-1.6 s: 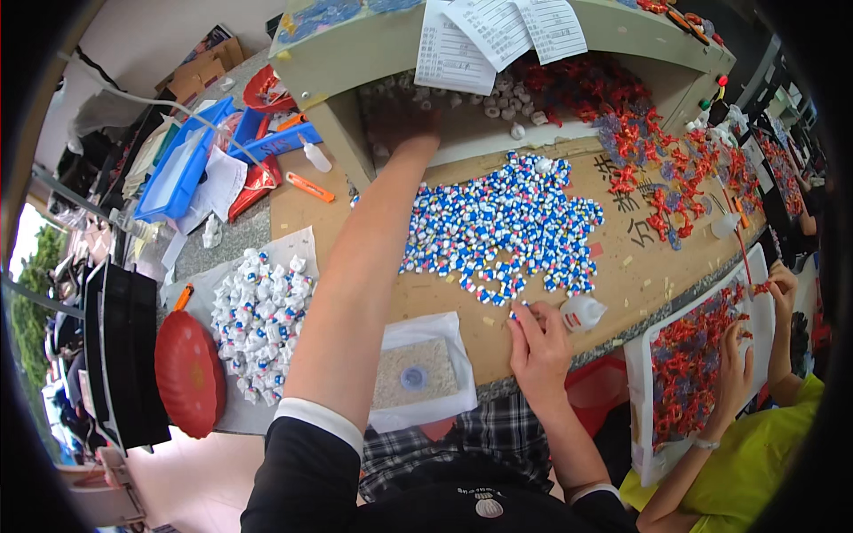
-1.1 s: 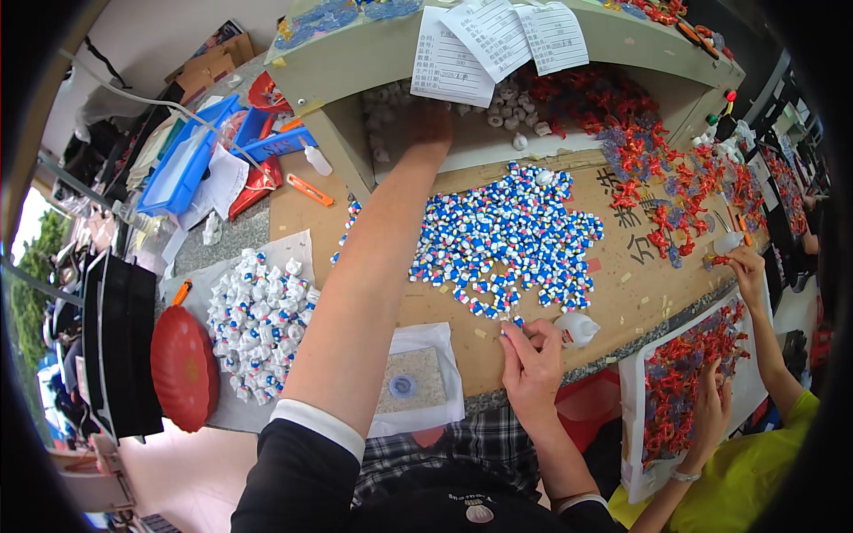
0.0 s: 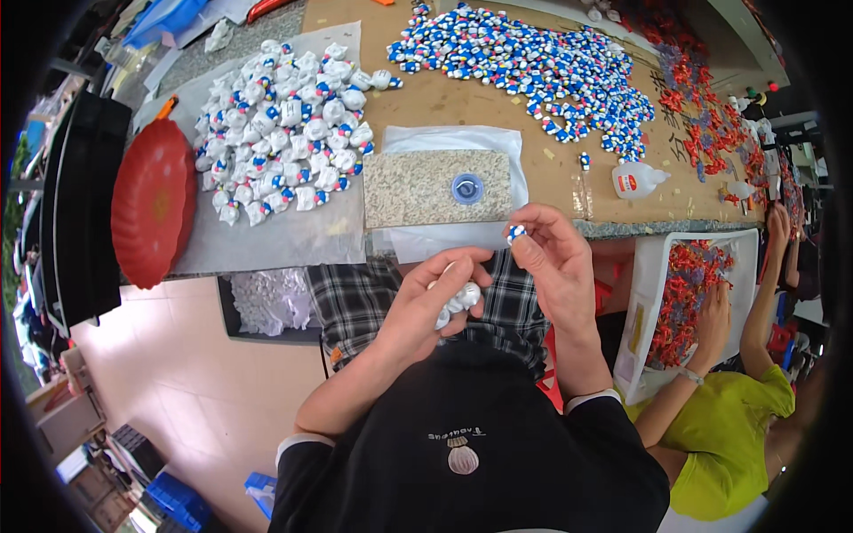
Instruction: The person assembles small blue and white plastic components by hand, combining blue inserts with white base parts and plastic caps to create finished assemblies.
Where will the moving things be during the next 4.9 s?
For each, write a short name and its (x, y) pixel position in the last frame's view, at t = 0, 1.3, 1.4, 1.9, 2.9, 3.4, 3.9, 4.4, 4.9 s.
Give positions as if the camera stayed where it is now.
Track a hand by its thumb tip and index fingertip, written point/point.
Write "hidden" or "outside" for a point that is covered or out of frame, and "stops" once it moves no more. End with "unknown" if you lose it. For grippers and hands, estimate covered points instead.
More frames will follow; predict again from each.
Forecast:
white plastic toy head: (468, 293) (454, 247) (454, 247) (444, 232) (452, 98) stops
white plastic toy head: hidden (458, 275) (458, 275) (448, 267) (404, 236) (429, 247) (451, 258) (431, 252) (441, 248)
white plastic toy head: hidden (418, 265) (418, 265) (405, 254) (362, 251) (434, 275) (413, 271) (392, 265) (399, 265)
blue and white toy body insert: (516, 233) (468, 237) (465, 240) (458, 233) hidden hidden hidden hidden hidden
blue and white toy body insert: (584, 160) (584, 160) (584, 160) (584, 160) (563, 173) (488, 248) (478, 190) (490, 191) (455, 244)
left hand: (455, 257)/(481, 252) (447, 250)/(455, 237) (449, 252)/(455, 237) (451, 245)/(446, 218) (384, 233)/(402, 206) (471, 260)/(479, 247) (433, 246)/(459, 236) (425, 254)/(431, 227) (443, 263)/(440, 229)
right hand: (522, 239)/(515, 215) (484, 234)/(475, 218) (480, 238)/(473, 223) (462, 242)/(458, 223) (564, 178)/(558, 161) (490, 252)/(489, 243) (499, 196)/(488, 180) (503, 194)/(491, 178) (469, 249)/(457, 234)

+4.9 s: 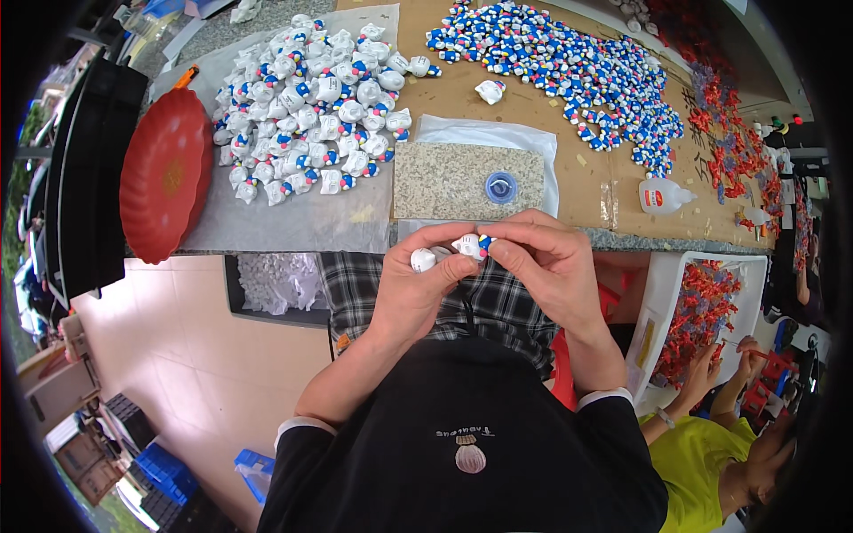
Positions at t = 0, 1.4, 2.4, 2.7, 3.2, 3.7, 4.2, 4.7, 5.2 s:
white plastic toy head: (422, 260) (195, 171) (411, 252) (432, 243) (462, 247) (456, 250) hidden hidden hidden
white plastic toy head: hidden hidden hidden (398, 257) (424, 257) (418, 262) (236, 169) (237, 194) (322, 221)
blue and white toy body insert: hidden (591, 124) (500, 192) (505, 189) (478, 240) (471, 248) hidden hidden hidden
left hand: (469, 262)/(468, 226) (187, 140)/(211, 149) (400, 256)/(417, 225) (439, 252)/(433, 222) (473, 263)/(461, 238) (462, 265)/(454, 242) (262, 141)/(241, 130) (212, 159)/(221, 146) (292, 216)/(334, 190)
right hand: (496, 250)/(486, 233) (571, 117)/(585, 112) (512, 196)/(509, 184) (516, 191)/(514, 183) (482, 243)/(479, 229) (467, 259)/(468, 241) (558, 152)/(558, 142) (569, 105)/(579, 99) (572, 118)/(571, 106)

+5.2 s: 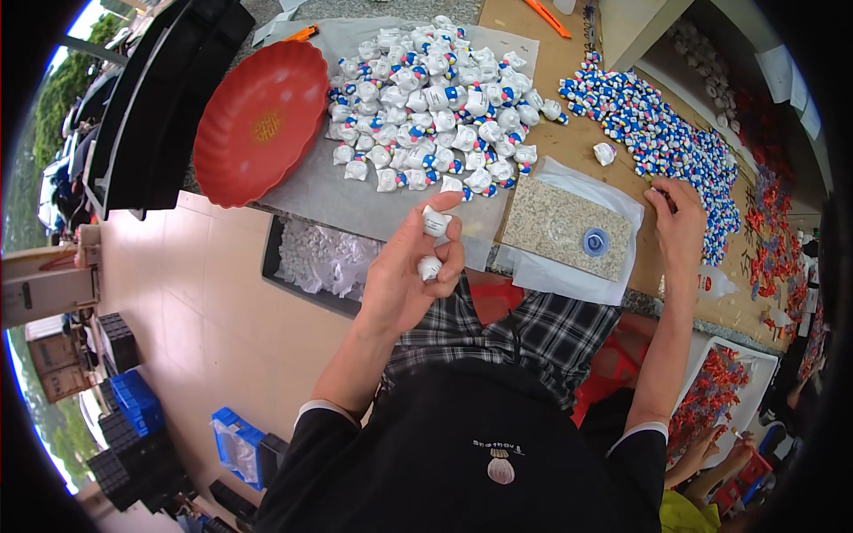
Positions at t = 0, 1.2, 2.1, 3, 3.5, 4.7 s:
white plastic toy head: (436, 223) (545, 298) (535, 290) (546, 282) (544, 289) hidden
white plastic toy head: (429, 268) hidden (498, 302) (500, 285) (504, 294) hidden
blue and white toy body insert: hidden (577, 296) (608, 248) (566, 283) (561, 296) hidden
left hand: (411, 208)/(453, 198) (558, 307)/(575, 294) (541, 305)/(547, 277) (549, 302)/(546, 271) (548, 304)/(550, 280) (413, 140)/(420, 108)
right hand: (657, 196)/(658, 184) (586, 297)/(572, 289) (612, 253)/(609, 242) (568, 290)/(567, 279) (563, 303)/(564, 289) (639, 176)/(641, 163)

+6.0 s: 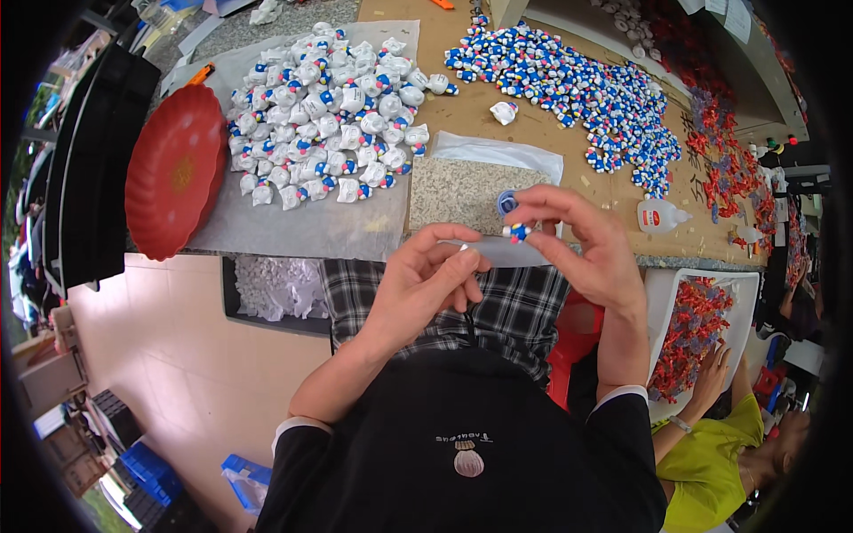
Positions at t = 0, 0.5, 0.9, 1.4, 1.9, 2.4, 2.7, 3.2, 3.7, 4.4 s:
white plastic toy head: (465, 249) (478, 262) (466, 264) (472, 255) (469, 251) (431, 246) (421, 237) (365, 240) (260, 219) (277, 204)
blue and white toy body insert: (516, 232) (507, 243) (507, 205) (503, 243) (486, 255) (429, 256) (409, 240) (364, 241) (252, 216) (272, 200)
crumpled white tissue: (265, 11) (265, 11) (265, 11) (265, 11) (265, 11) (265, 11) (265, 11) (265, 11) (257, 14) (248, 179)
left hand: (468, 257)/(474, 245) (484, 265)/(490, 251) (468, 272)/(471, 249) (469, 265)/(470, 239) (476, 267)/(468, 243) (423, 258)/(437, 227) (399, 245)/(424, 207) (347, 246)/(361, 219) (237, 228)/(255, 199) (257, 215)/(270, 188)
right hand: (535, 232)/(524, 191) (522, 242)/(513, 227) (523, 209)/(515, 197) (516, 248)/(508, 230) (494, 260)/(488, 243) (483, 253)/(482, 223) (531, 142)/(531, 125) (485, 178)/(482, 162) (274, 20)/(285, 9) (283, 202)/(262, 182)

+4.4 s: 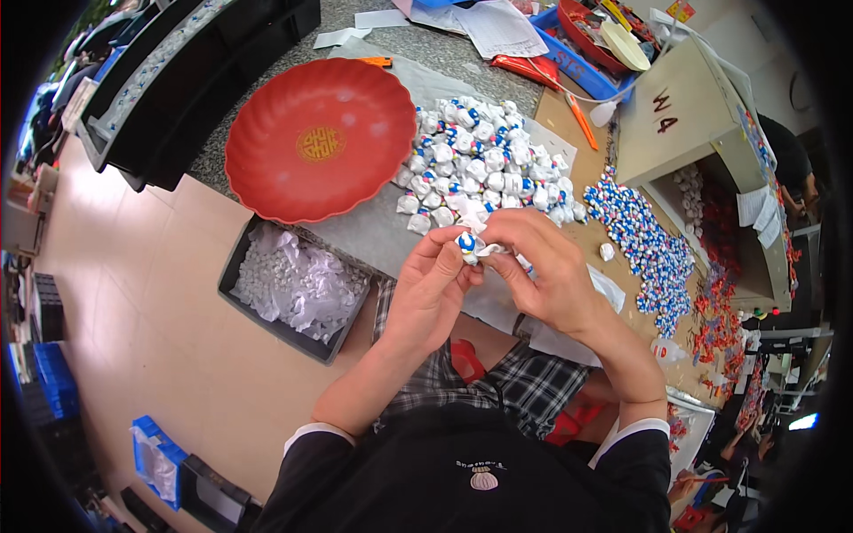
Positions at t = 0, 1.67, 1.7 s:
white plastic toy head: (471, 248) (465, 282) (464, 281)
blue and white toy body insert: (467, 241) (468, 278) (468, 277)
crumpled white tissue: (472, 216) (580, 112) (580, 112)
left hand: (447, 246)/(464, 229) (455, 282)/(461, 267) (452, 280)/(458, 263)
right hand: (493, 254)/(491, 229) (605, 254)/(608, 242) (607, 255)/(608, 243)

